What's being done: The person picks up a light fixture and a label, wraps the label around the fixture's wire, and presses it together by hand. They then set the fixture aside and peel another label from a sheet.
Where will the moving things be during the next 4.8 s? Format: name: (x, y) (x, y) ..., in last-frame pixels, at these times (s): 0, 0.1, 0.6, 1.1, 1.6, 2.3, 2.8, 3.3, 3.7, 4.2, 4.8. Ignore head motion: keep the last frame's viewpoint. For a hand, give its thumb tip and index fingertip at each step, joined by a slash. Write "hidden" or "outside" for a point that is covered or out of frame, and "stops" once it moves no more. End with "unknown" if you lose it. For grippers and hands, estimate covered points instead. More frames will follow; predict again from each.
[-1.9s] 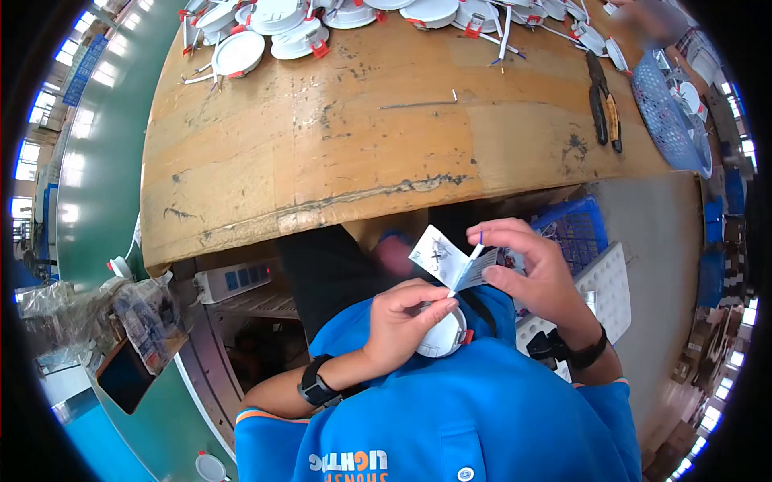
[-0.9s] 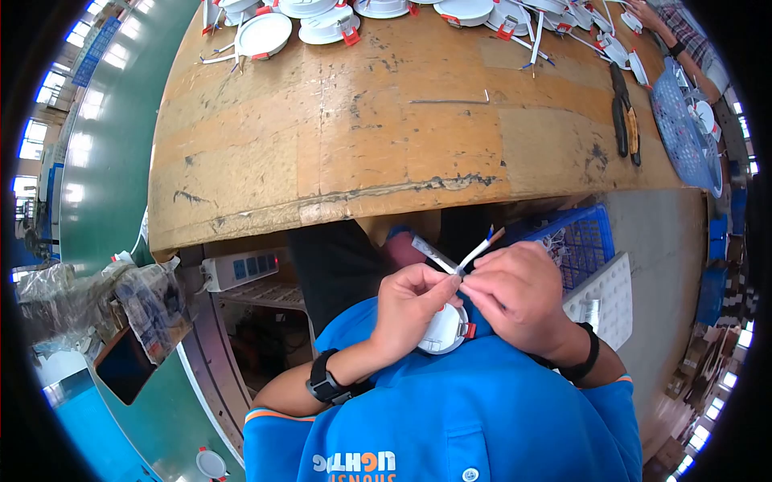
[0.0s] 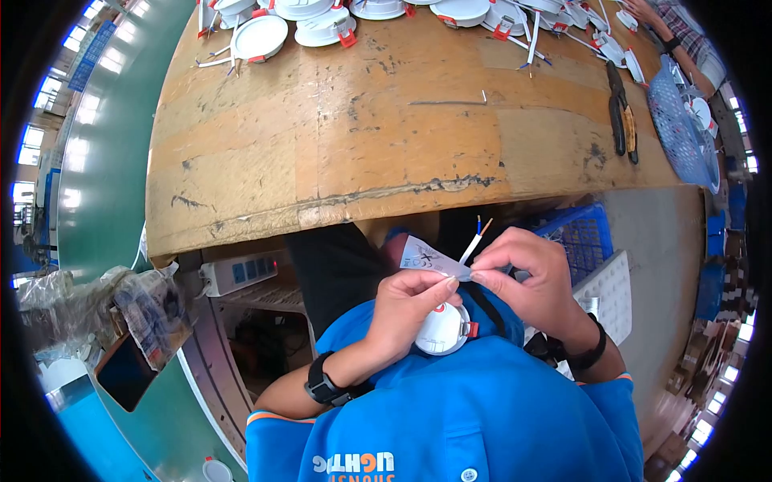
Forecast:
white round downlight with red clips and wire: (443, 329) (443, 329) (445, 328) (445, 329) (447, 331) (449, 332) (437, 329) (465, 318) (497, 332) (460, 289) (447, 283)
silver printed label: (444, 261) (448, 260) (455, 259) (454, 259) (453, 261) (457, 267) (452, 272) (479, 244) (527, 279) (476, 213) (463, 214)
left hand: (451, 285)/(455, 283) (451, 284)/(455, 283) (450, 286)/(454, 285) (447, 286)/(451, 285) (445, 282)/(454, 287) (446, 288)/(454, 291) (436, 295)/(443, 296) (462, 272)/(460, 255) (480, 269)/(487, 232) (443, 221)/(459, 231) (425, 227)/(440, 225)
right hand: (479, 278)/(480, 269) (481, 270)/(481, 262) (480, 260)/(479, 252) (480, 259)/(479, 252) (479, 258)/(479, 251) (480, 260)/(482, 253) (519, 221)/(512, 209) (561, 257)/(555, 241) (564, 209)/(559, 196) (577, 199)/(568, 179) (493, 235)/(482, 237)

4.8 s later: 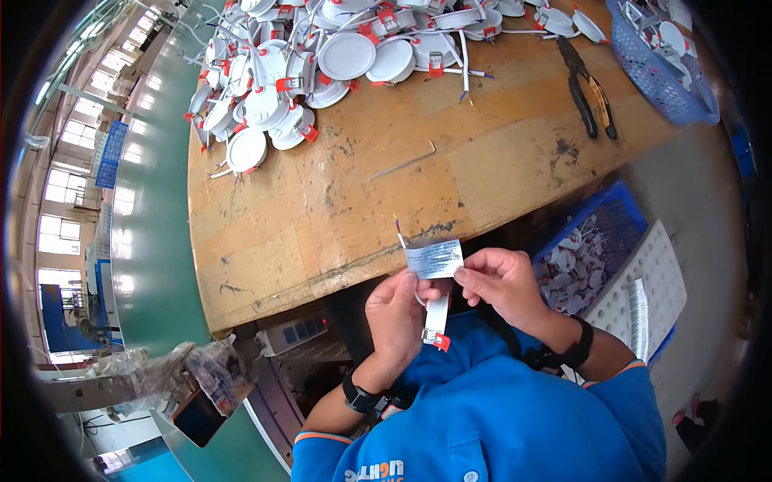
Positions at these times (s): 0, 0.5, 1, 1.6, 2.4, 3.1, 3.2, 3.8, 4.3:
white round downlight with red clips and wire: (435, 319) (435, 326) (435, 327) (435, 327) (435, 327) (432, 329) (432, 330) (417, 348) (420, 345)
silver printed label: (434, 259) (430, 259) (428, 259) (427, 258) (426, 256) (423, 256) (423, 257) (405, 262) (410, 265)
left hand: (407, 277)/(421, 272) (402, 273)/(421, 281) (401, 276)/(419, 280) (401, 277)/(417, 279) (402, 277)/(419, 276) (397, 277)/(414, 278) (397, 277)/(414, 280) (374, 282)/(397, 290) (378, 288)/(399, 292)
right hand: (458, 273)/(456, 274) (456, 272)/(453, 278) (454, 270)/(452, 274) (453, 269)/(452, 272) (453, 268)/(453, 271) (453, 263)/(451, 269) (455, 263)/(452, 269) (452, 274)/(443, 264) (437, 278)/(432, 275)

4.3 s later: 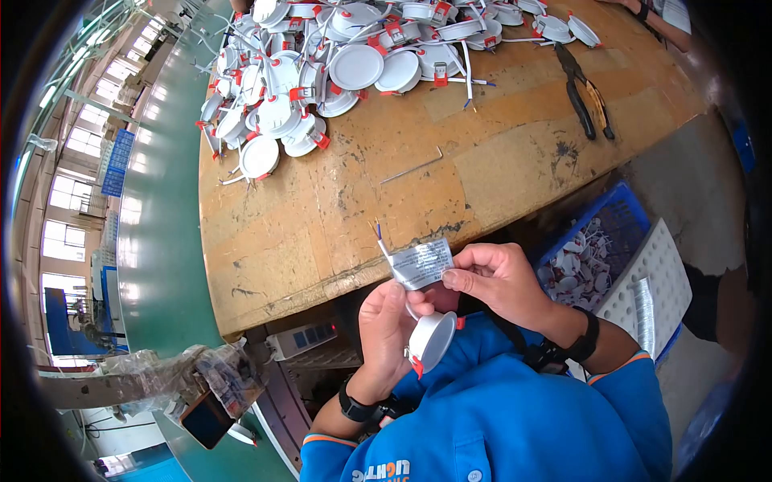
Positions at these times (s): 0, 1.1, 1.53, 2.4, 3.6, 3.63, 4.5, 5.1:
white round downlight with red clips and wire: (432, 340) (440, 345) (440, 349) (447, 350) (441, 345) (441, 345) (445, 351) (336, 251)
silver printed label: (421, 263) (445, 271) (447, 277) (456, 276) (452, 281) (452, 281) (461, 282) (383, 203)
left hand: (391, 285)/(411, 289) (413, 295)/(429, 287) (416, 298)/(432, 290) (430, 310)/(433, 303) (430, 307)/(437, 304) (430, 307)/(437, 305) (438, 314)/(441, 310) (383, 250)/(373, 250)
right hand: (447, 275)/(442, 273) (443, 275)/(433, 265) (442, 272)/(434, 274) (439, 292)/(441, 290) (432, 304)/(440, 292) (431, 304)/(441, 292) (471, 215)/(469, 207) (434, 214)/(426, 196)

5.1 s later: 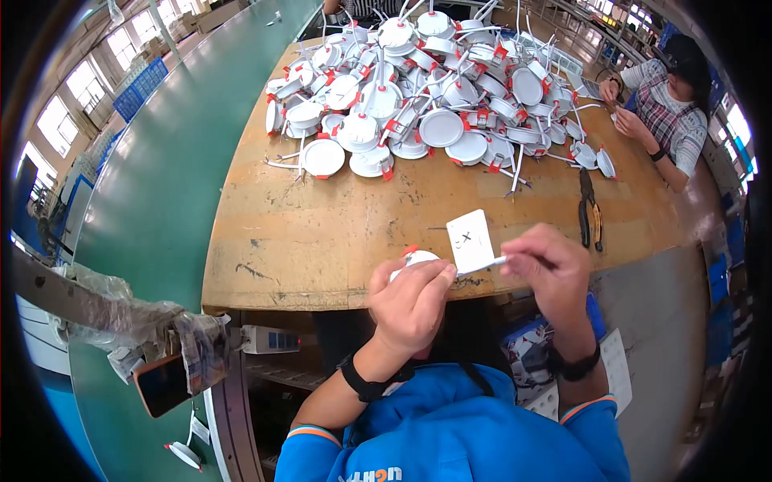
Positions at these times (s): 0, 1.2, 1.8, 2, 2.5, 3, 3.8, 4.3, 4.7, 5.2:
white round downlight with red clips and wire: (417, 264) (447, 256) (441, 261) (432, 268) (439, 268) (432, 278) (452, 269) (460, 284) (467, 294) (507, 276)
silver printed label: (470, 241) (444, 207) (428, 210) (425, 214) (428, 220) (437, 223) (455, 224) (454, 238) (453, 248) (493, 235)
left hand: (447, 276)/(448, 272) (455, 218)/(456, 208) (442, 222)/(443, 219) (439, 225)/(440, 223) (442, 237)/(445, 234) (450, 243)/(451, 243) (443, 232)/(444, 206) (466, 255)/(468, 240) (464, 260)/(467, 258) (501, 254)/(501, 251)
right hand: (507, 259)/(506, 246) (482, 190)/(474, 184) (458, 186)/(452, 183) (456, 193)/(449, 190) (455, 193)/(448, 189) (470, 204)/(463, 201) (481, 200)/(473, 198) (479, 223)/(468, 222) (483, 232)/(471, 232) (521, 222)/(508, 218)

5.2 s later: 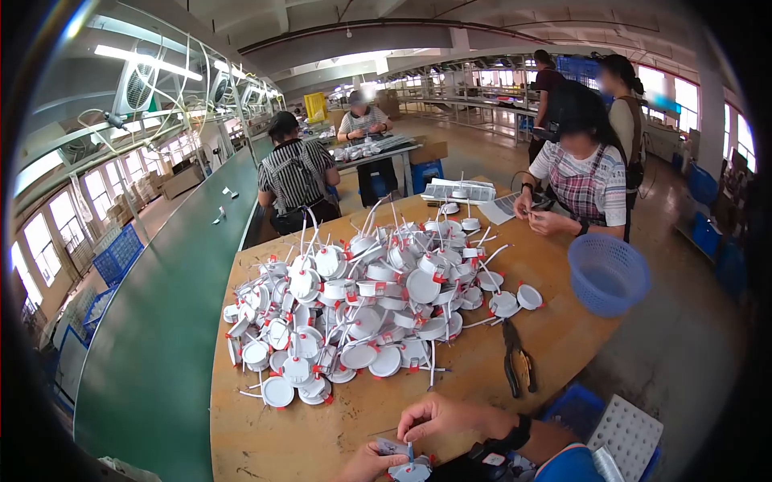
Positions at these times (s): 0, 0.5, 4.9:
white round downlight with red clips and wire: (410, 471) (439, 446) hidden
silver printed label: (393, 448) (413, 435) hidden
left hand: (408, 455)/(410, 451) (425, 441)/(429, 440) unknown
right hand: (408, 440)/(399, 438) (432, 424)/(423, 424) unknown

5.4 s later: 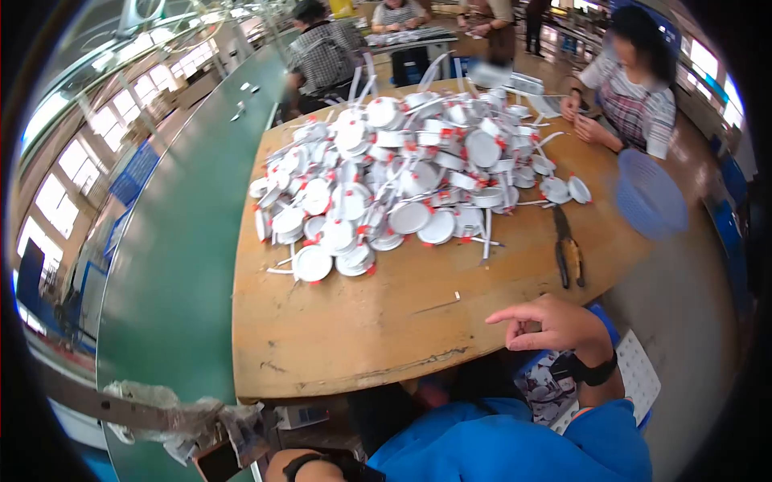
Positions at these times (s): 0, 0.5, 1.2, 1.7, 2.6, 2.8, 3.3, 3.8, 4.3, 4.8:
white round downlight with red clips and wire: (311, 263) (311, 263) (311, 263) (311, 263) (311, 263) (319, 262) (311, 270) (357, 307) stops

